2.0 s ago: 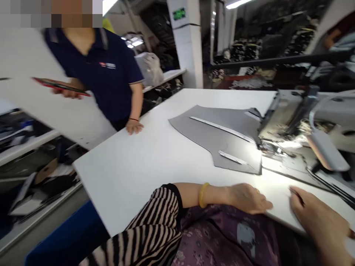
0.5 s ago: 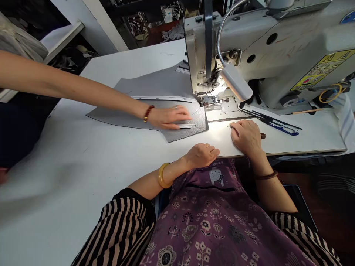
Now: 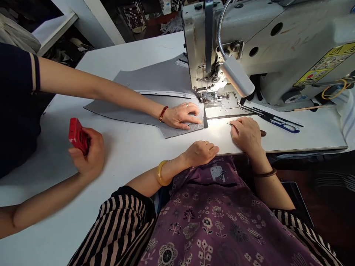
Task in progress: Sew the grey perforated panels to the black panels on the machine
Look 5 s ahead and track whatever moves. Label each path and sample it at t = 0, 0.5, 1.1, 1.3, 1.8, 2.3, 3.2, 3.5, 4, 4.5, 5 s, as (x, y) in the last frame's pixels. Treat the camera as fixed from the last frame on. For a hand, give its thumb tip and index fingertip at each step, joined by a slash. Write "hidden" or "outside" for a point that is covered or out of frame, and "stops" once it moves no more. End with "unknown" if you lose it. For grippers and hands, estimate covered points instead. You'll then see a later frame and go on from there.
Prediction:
grey perforated panel with attached black panel: (153, 89) (153, 89) (153, 89) (153, 89) (153, 89) (153, 89) (153, 89) (153, 89) (153, 89) (153, 89) (144, 101)
left hand: (217, 150)/(212, 153) (216, 150)/(211, 153) (216, 150)/(211, 153) (217, 150)/(211, 152) (216, 150)/(211, 153) (217, 150)/(212, 152) (215, 149)/(212, 152) (215, 149)/(212, 153) (215, 149)/(212, 153) (216, 150)/(211, 153) (196, 127)/(197, 125)
right hand: (234, 125)/(230, 126) (234, 126)/(229, 126) (234, 126)/(229, 126) (234, 127)/(229, 125) (234, 126)/(229, 126) (234, 125)/(230, 126) (214, 121)/(210, 118) (210, 127)/(206, 124) (211, 128)/(208, 126) (211, 128)/(208, 126) (212, 125)/(207, 119)

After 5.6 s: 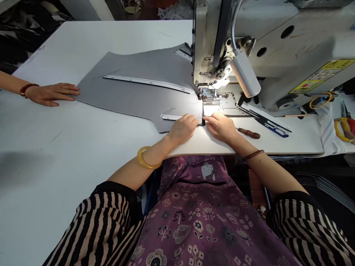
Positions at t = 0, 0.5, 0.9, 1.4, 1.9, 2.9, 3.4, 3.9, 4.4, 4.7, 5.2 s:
grey perforated panel with attached black panel: (147, 87) (142, 85) (140, 85) (144, 81) (143, 78) (148, 80) (144, 82) (126, 110) (122, 111) (125, 109) (110, 111)
blue-handled thread snips: (275, 129) (275, 129) (275, 129) (275, 129) (275, 129) (275, 129) (275, 129) (275, 129) (275, 129) (275, 129) (266, 116)
left hand: (192, 123)/(194, 127) (192, 124)/(194, 127) (194, 125)/(195, 126) (189, 125)/(194, 113) (185, 123)/(191, 113) (187, 124)/(194, 113) (183, 119)/(192, 113) (160, 162)/(170, 148) (183, 141)/(181, 126) (178, 132)/(179, 129) (176, 126)/(177, 124)
right hand: (208, 123)/(203, 119) (206, 121)/(201, 117) (207, 126)/(206, 127) (295, 104)/(287, 101) outside unknown

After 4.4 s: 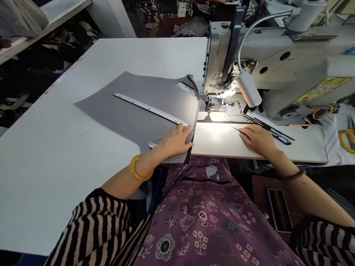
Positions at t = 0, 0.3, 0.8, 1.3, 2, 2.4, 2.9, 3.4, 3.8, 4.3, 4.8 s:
grey perforated panel with attached black panel: (147, 114) (146, 112) (141, 113) (128, 112) (142, 116) (144, 118) (148, 118) (148, 119) (148, 118) (146, 118) (145, 120)
blue-handled thread snips: (280, 137) (280, 137) (270, 124) (219, 135) (211, 138) (195, 158) (199, 150) (199, 148) (201, 147) (199, 144) (202, 147)
left hand: (192, 142)/(190, 129) (187, 134)/(188, 132) (186, 128)/(187, 127) (178, 118)/(179, 118) (188, 131)/(190, 131) (194, 134)/(194, 134) (194, 134)/(195, 134) (193, 135)/(195, 133) (191, 132)/(191, 130) (193, 134)/(192, 132) (189, 133)/(189, 131)
right hand: (241, 133)/(239, 132) (253, 127)/(249, 127) (268, 126)/(268, 126) (221, 125)/(222, 130) (204, 140)/(211, 141) (202, 132)/(188, 146) (200, 132)/(195, 140) (200, 131)/(197, 137) (200, 128)/(198, 138) (199, 127)/(196, 135) (200, 127)/(200, 141)

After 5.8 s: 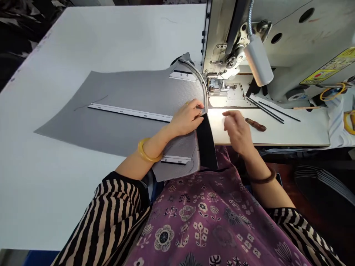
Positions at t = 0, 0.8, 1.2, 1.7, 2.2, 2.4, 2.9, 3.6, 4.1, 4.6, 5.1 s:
grey perforated panel with attached black panel: (138, 117) (135, 114) (131, 113) (130, 112) (129, 109) (131, 107) (129, 107) (132, 109) (136, 120) (127, 116) (122, 124)
blue-handled thread snips: (217, 128) (204, 135) (206, 135) (204, 130) (205, 131) (206, 132) (210, 130) (207, 128) (212, 108) (194, 114) (218, 122)
left hand: (201, 117)/(196, 122) (198, 117)/(192, 120) (196, 114)/(188, 118) (197, 114)/(187, 118) (194, 113)/(183, 116) (195, 114)/(182, 116) (192, 112)/(180, 114) (191, 113)/(179, 114) (193, 125)/(186, 124) (189, 113)/(189, 107) (191, 118)/(187, 123)
right hand: (221, 118)/(221, 121) (206, 116)/(200, 127) (206, 115)/(202, 128) (204, 111)/(200, 124) (205, 112)/(201, 126) (205, 115)/(201, 126) (208, 114)/(205, 126) (206, 108)/(203, 121) (205, 114)/(207, 112) (188, 120)/(193, 120) (213, 126)/(221, 127)

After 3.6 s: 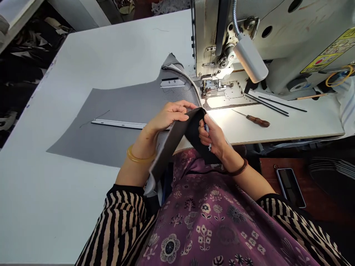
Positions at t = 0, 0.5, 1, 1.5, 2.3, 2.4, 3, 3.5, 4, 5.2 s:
grey perforated panel with attached black panel: (130, 122) (136, 131) (127, 128) (124, 136) (125, 134) (126, 134) (126, 134) (127, 135) (122, 138) (136, 135)
blue-handled thread snips: (207, 131) (210, 110) (193, 118) (218, 123) (203, 134) (203, 135) (205, 132) (202, 130) (200, 127) (236, 126)
left hand: (188, 118)/(177, 121) (192, 129)/(185, 130) (187, 118)/(186, 111) (190, 122)/(186, 128) (193, 120)/(187, 124) (193, 121)/(187, 124) (191, 119)/(185, 122) (192, 119)/(187, 123) (185, 122)/(178, 126) (199, 120)/(195, 125)
right hand: (204, 111)/(202, 125) (204, 117)/(205, 114) (187, 124)/(192, 124) (213, 127)/(221, 128) (200, 116)/(196, 129) (199, 116)/(197, 129) (200, 115)/(198, 128) (199, 114)/(197, 124) (195, 125)/(203, 134) (225, 109)/(218, 123)

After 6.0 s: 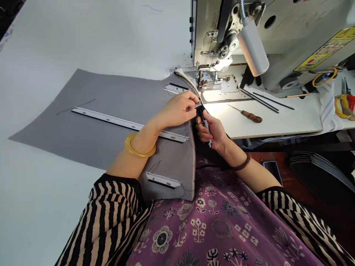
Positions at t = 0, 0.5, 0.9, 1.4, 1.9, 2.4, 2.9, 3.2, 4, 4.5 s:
blue-handled thread snips: (206, 126) (207, 126) (205, 123) (207, 122) (205, 119) (213, 98) (200, 107) (206, 103) (202, 125) (202, 124)
left hand: (194, 110)/(188, 116) (190, 107)/(182, 113) (190, 108)/(183, 113) (185, 105)/(176, 110) (185, 106)/(177, 110) (183, 113)/(173, 115) (188, 112)/(186, 117) (191, 108)/(187, 115) (192, 107)/(189, 115) (188, 105)/(183, 112)
right hand: (202, 108)/(199, 122) (201, 109)/(200, 122) (201, 106)/(199, 119) (201, 106)/(200, 118) (199, 99)/(198, 113) (198, 108)/(206, 109) (198, 113)/(199, 114) (202, 109)/(208, 111) (200, 113)/(198, 118) (199, 112)/(199, 119)

